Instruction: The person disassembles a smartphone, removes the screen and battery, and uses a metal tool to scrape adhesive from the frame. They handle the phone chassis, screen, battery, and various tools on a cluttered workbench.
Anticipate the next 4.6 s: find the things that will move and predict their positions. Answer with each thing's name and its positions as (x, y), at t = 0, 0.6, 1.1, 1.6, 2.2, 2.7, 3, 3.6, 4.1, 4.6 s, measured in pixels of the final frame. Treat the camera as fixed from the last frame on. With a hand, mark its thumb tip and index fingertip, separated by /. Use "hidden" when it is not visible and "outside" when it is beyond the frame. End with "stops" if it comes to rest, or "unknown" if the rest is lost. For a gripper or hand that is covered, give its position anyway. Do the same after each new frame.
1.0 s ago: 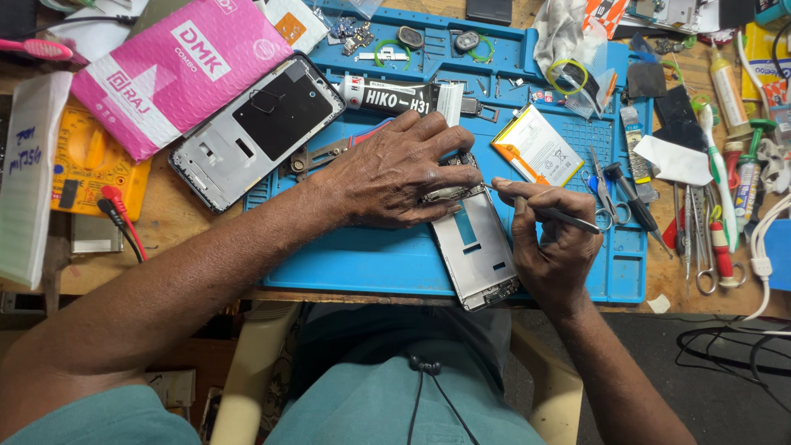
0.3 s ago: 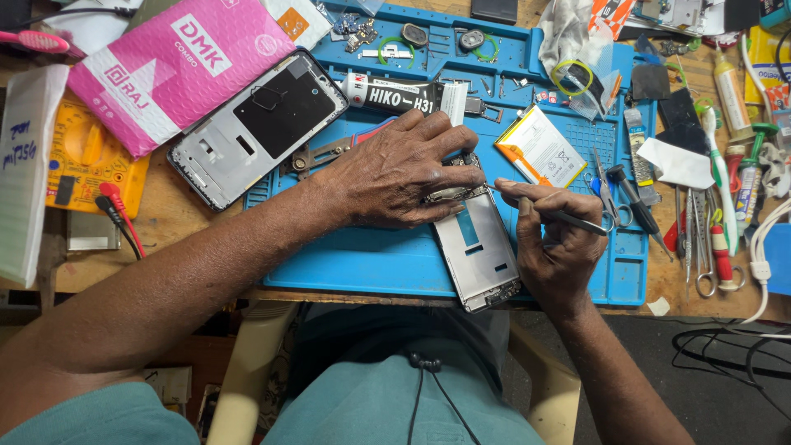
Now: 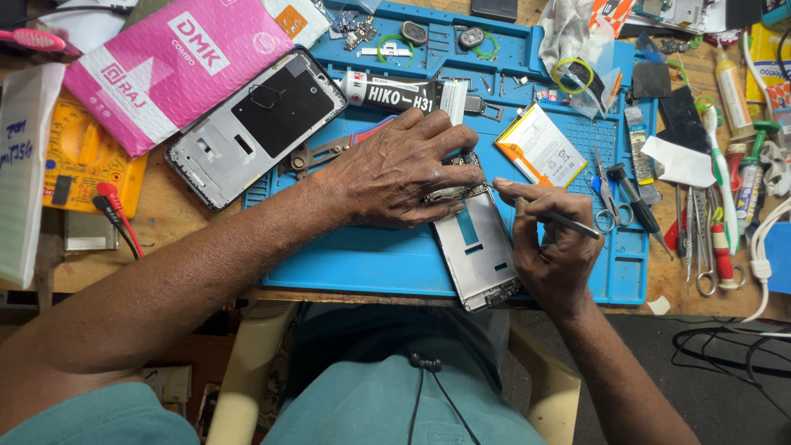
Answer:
metal tweezers: (554, 216) (560, 207) (554, 216) (569, 192) (570, 189) (568, 190) (567, 190) (559, 205) (565, 198) (559, 199)
right hand: (519, 202)/(535, 203) (528, 196)/(549, 194) (524, 202)/(543, 201) (544, 185)/(565, 178) (543, 182)/(566, 175) (542, 182)/(563, 175) (540, 183)/(562, 176) (528, 196)/(553, 189) (534, 192)/(554, 188) (536, 189)/(558, 187)

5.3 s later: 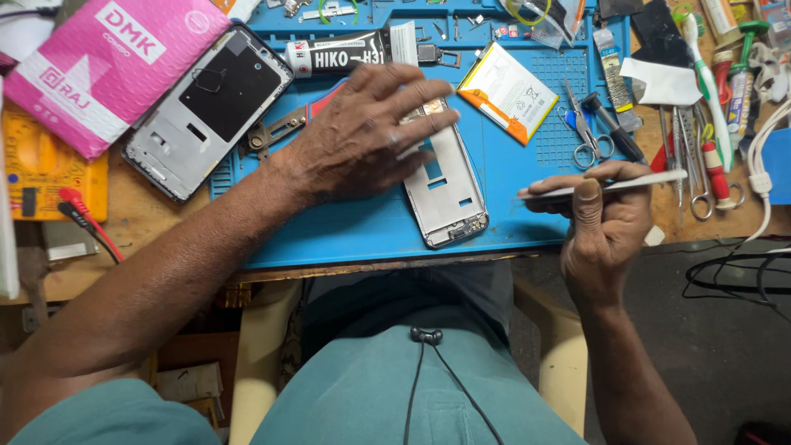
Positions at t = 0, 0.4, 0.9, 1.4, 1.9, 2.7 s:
metal tweezers: (606, 188) (499, 132) (577, 126) (540, 126) (529, 133) (509, 183)
right hand: (586, 180)/(590, 176) (488, 138)/(475, 124) (564, 106)/(519, 112) (489, 131)/(492, 115) (479, 134)/(484, 118) (476, 169)/(474, 145)

